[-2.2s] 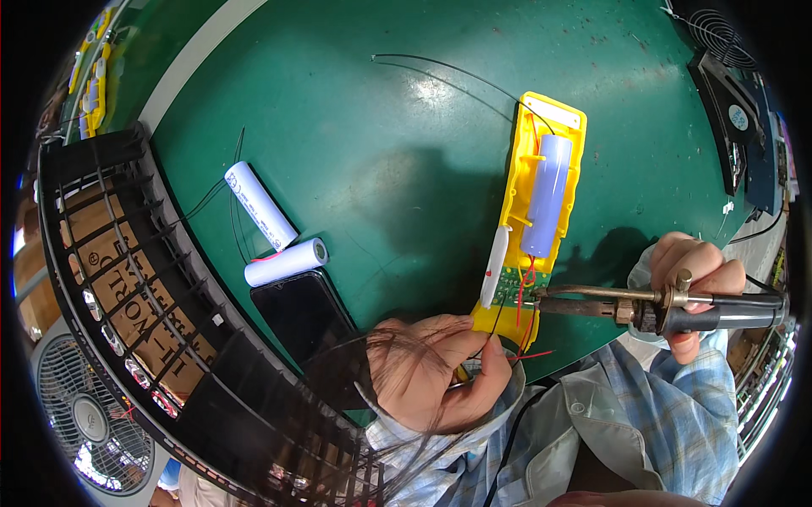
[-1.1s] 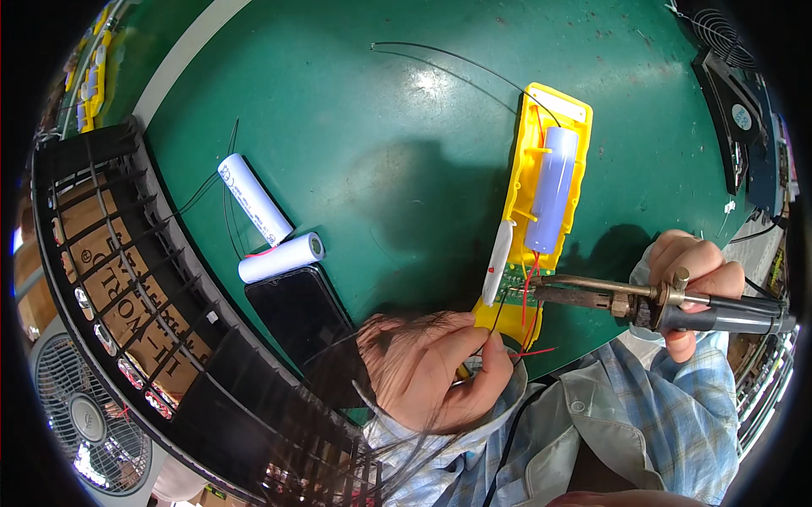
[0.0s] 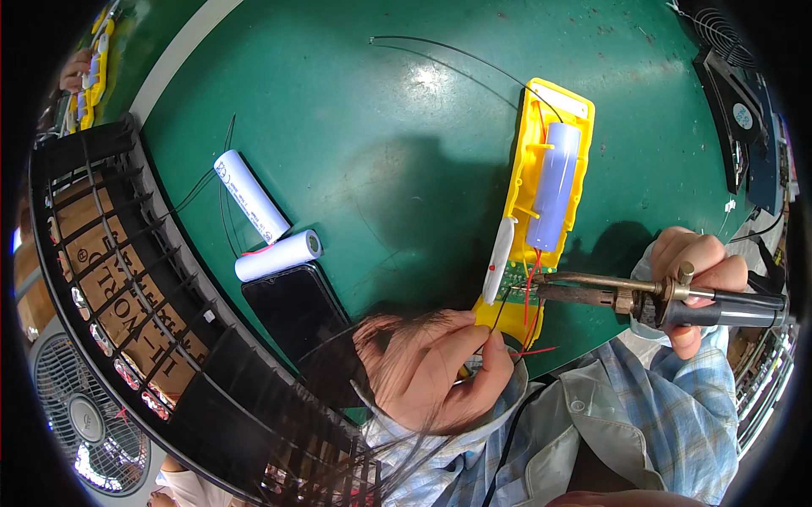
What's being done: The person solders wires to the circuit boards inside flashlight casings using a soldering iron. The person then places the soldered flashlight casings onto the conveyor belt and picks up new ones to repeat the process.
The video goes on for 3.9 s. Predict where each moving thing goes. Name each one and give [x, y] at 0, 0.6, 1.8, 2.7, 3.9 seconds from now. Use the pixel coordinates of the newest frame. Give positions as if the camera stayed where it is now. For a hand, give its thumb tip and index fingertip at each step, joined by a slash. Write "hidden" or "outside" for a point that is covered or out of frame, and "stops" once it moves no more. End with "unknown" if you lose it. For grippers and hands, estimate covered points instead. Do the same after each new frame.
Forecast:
soldering iron with solder feeder: [672, 304] hidden [684, 301] [673, 289] [710, 331]
yellow flashlight casing with battery: hidden [529, 216] [539, 212] [538, 213] [546, 233]

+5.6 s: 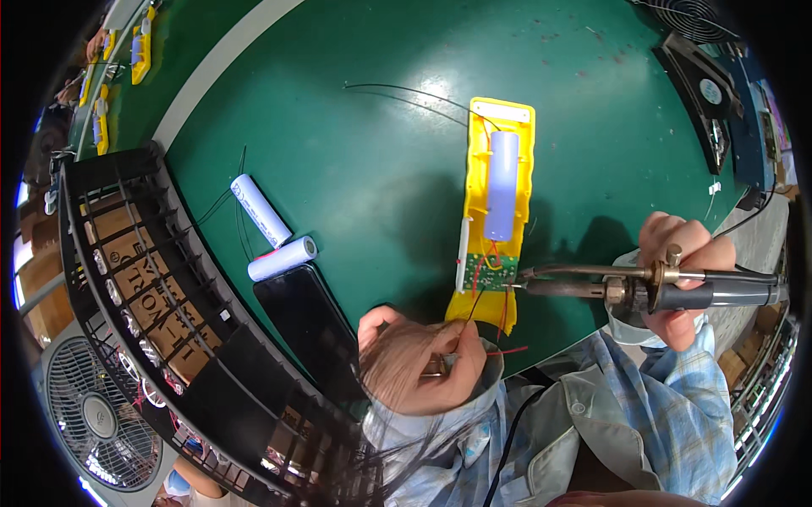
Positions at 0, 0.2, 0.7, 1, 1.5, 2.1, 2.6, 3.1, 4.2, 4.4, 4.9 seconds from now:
soldering iron with solder feeder: [660, 294] [640, 293] [634, 303] [626, 311] [626, 307] [650, 296] [642, 276] [628, 278] stops
yellow flashlight casing with battery: [495, 213] [493, 218] [502, 224] [505, 222] [489, 226] [523, 212] [497, 222] stops
left hand: [460, 324]/[460, 327] [455, 337]/[448, 338] [464, 348]/[455, 348] [454, 346]/[447, 346] [453, 341]/[444, 341] [462, 333]/[456, 333] [456, 338]/[455, 339] [457, 333]/[453, 331] stops
right hand: [662, 340]/[685, 277] [644, 346]/[670, 280] [637, 358]/[668, 297] [623, 357]/[653, 302] [636, 353]/[661, 289] [634, 343]/[664, 284] [663, 321]/[678, 256] [634, 326]/[655, 260] stops

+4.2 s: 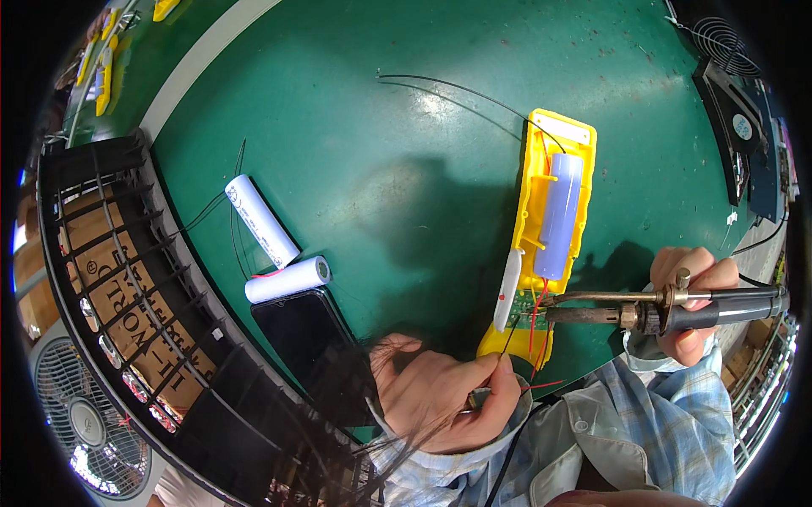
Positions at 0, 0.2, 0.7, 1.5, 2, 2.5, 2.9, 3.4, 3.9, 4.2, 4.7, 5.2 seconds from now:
left hand: [484, 361]/[488, 363] [489, 360]/[489, 362] [485, 360]/[488, 363] [488, 361]/[486, 366] [498, 362]/[486, 357] [489, 359]/[486, 360] [491, 359]/[493, 365] [485, 373]/[479, 370] [508, 380]/[502, 368] [511, 370]/[503, 367] [500, 364]/[498, 360] [501, 362]/[500, 362]
right hand: [669, 363]/[692, 301] [668, 364]/[692, 301] [668, 364]/[694, 301] [671, 365]/[696, 305] [665, 365]/[693, 302] [680, 359]/[702, 297] [670, 364]/[695, 304] [679, 357]/[699, 298] [686, 349]/[701, 288] [687, 360]/[707, 298] [677, 364]/[702, 304] [675, 360]/[698, 302]

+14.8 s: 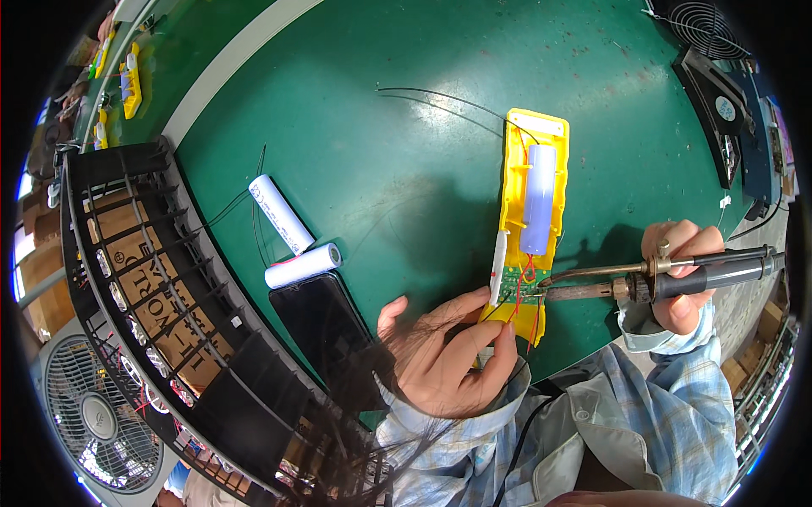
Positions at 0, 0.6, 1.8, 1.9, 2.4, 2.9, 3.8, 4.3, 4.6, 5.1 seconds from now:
soldering iron with solder feeder: [653, 285] [679, 274] [728, 87] [714, 84] [670, 60] [673, 63] [692, 60] [693, 53] [703, 64] [698, 97]
yellow flashlight casing with battery: [529, 227] [533, 230] [529, 206] [478, 138] outside outside [560, 249] [496, 211] [507, 235] [510, 212]
left hand: [496, 331]/[494, 329] [503, 340]/[497, 328] [530, 284]/[472, 270] [502, 244]/[440, 231] outside outside [469, 286]/[469, 199] [552, 236]/[480, 236] [482, 301]/[458, 236] [524, 284]/[522, 268]
right hand: [672, 319]/[680, 264] [712, 290]/[705, 243] [721, 87]/[714, 69] [707, 64]/[701, 51] [665, 50]/[660, 39] [668, 55]/[665, 45] [693, 57]/[685, 44] [702, 62]/[689, 42] [718, 82]/[704, 57] [743, 132]/[720, 86]

